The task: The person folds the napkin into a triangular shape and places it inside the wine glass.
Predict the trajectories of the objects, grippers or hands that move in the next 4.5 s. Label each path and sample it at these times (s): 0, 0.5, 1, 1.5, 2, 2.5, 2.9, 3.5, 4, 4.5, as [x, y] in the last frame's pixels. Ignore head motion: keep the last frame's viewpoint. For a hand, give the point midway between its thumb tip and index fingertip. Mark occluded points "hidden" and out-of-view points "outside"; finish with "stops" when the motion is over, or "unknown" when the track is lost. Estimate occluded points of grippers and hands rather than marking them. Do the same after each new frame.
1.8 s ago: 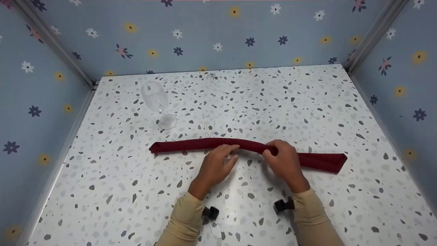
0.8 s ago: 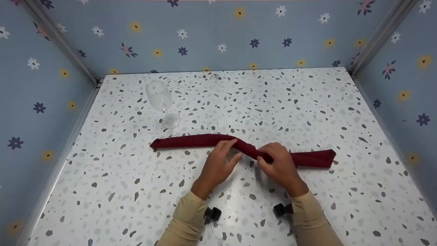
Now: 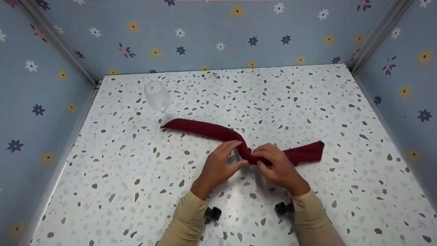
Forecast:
dark red cloth napkin: [244, 149] [243, 148] [242, 143] [243, 141] [241, 141] [242, 146] [243, 144] [248, 136] [251, 134] [252, 134]
left hand: [240, 149] [242, 150] [244, 155] [241, 153] [236, 150] [229, 146] [228, 145] [229, 144] [231, 146] [233, 148]
right hand: [249, 155] [247, 156] [245, 158] [246, 154] [253, 147] [261, 145] [258, 141] [252, 139] [253, 136] [256, 134]

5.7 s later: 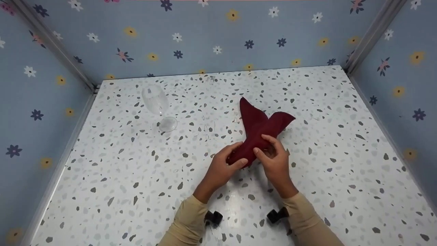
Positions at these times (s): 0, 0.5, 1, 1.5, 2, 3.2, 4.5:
dark red cloth napkin: [258, 133] [258, 132] [256, 134] [255, 133] [260, 134] [268, 133] [267, 135]
right hand: [252, 139] [254, 138] [256, 138] [257, 134] [265, 131] [262, 132] [257, 135]

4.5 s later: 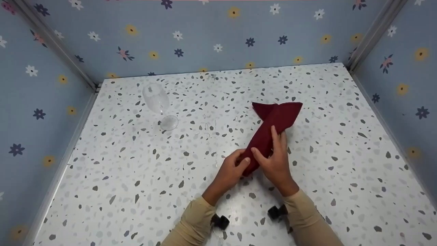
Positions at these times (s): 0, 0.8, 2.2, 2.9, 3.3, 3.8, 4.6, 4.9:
dark red cloth napkin: [268, 133] [265, 134] [270, 136] [279, 134] stops
left hand: [246, 152] [246, 152] [247, 151] [240, 148] [236, 146] [229, 143] [195, 128] [183, 125]
right hand: [257, 133] [253, 136] [259, 136] [271, 131] stops

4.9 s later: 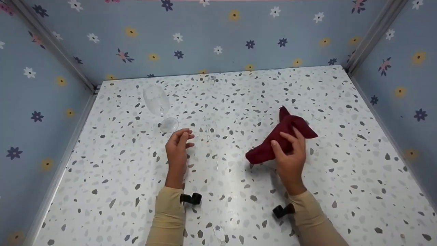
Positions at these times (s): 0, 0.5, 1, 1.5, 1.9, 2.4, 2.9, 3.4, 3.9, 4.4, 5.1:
clear wine glass: [159, 107] [159, 107] [159, 107] [159, 107] [159, 107] [159, 107] [159, 107] [161, 107] [165, 108] [172, 111] [188, 114]
left hand: [183, 128] [166, 125] [156, 121] [155, 115] [156, 111] [154, 107] [150, 103] [154, 101] [159, 103] [168, 106] [182, 110]

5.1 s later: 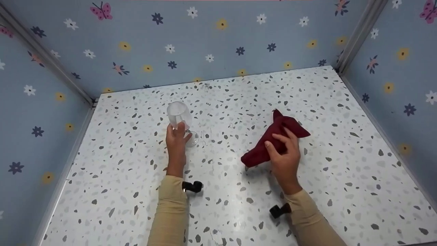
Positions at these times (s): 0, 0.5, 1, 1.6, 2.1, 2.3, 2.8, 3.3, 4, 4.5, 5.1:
dark red cloth napkin: [274, 138] [275, 137] [275, 138] [274, 138] [276, 137] [277, 137] [278, 137] [279, 137] [279, 135] [280, 132] [279, 123]
clear wine glass: [181, 121] [192, 122] [202, 123] [208, 126] [214, 130] [217, 131] [219, 134] [220, 135] [225, 137] stops
left hand: [176, 118] [186, 118] [195, 120] [201, 122] [207, 126] [210, 127] [213, 129] [214, 132] [218, 135] [220, 135] [217, 131]
right hand: [264, 136] [265, 136] [265, 136] [264, 136] [266, 135] [267, 135] [268, 135] [268, 134] [270, 132] [273, 127] [274, 117]

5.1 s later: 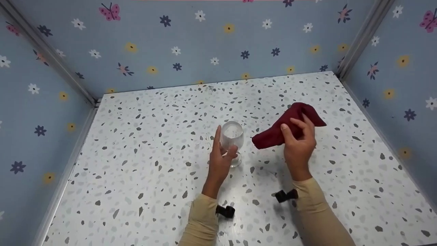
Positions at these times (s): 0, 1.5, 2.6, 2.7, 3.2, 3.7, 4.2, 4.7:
dark red cloth napkin: [287, 125] [287, 111] [273, 112] [272, 112] [274, 110] [271, 109] [270, 109] [267, 108]
right hand: [282, 119] [283, 105] [269, 108] [268, 108] [262, 107] [251, 111] [248, 113] [242, 115]

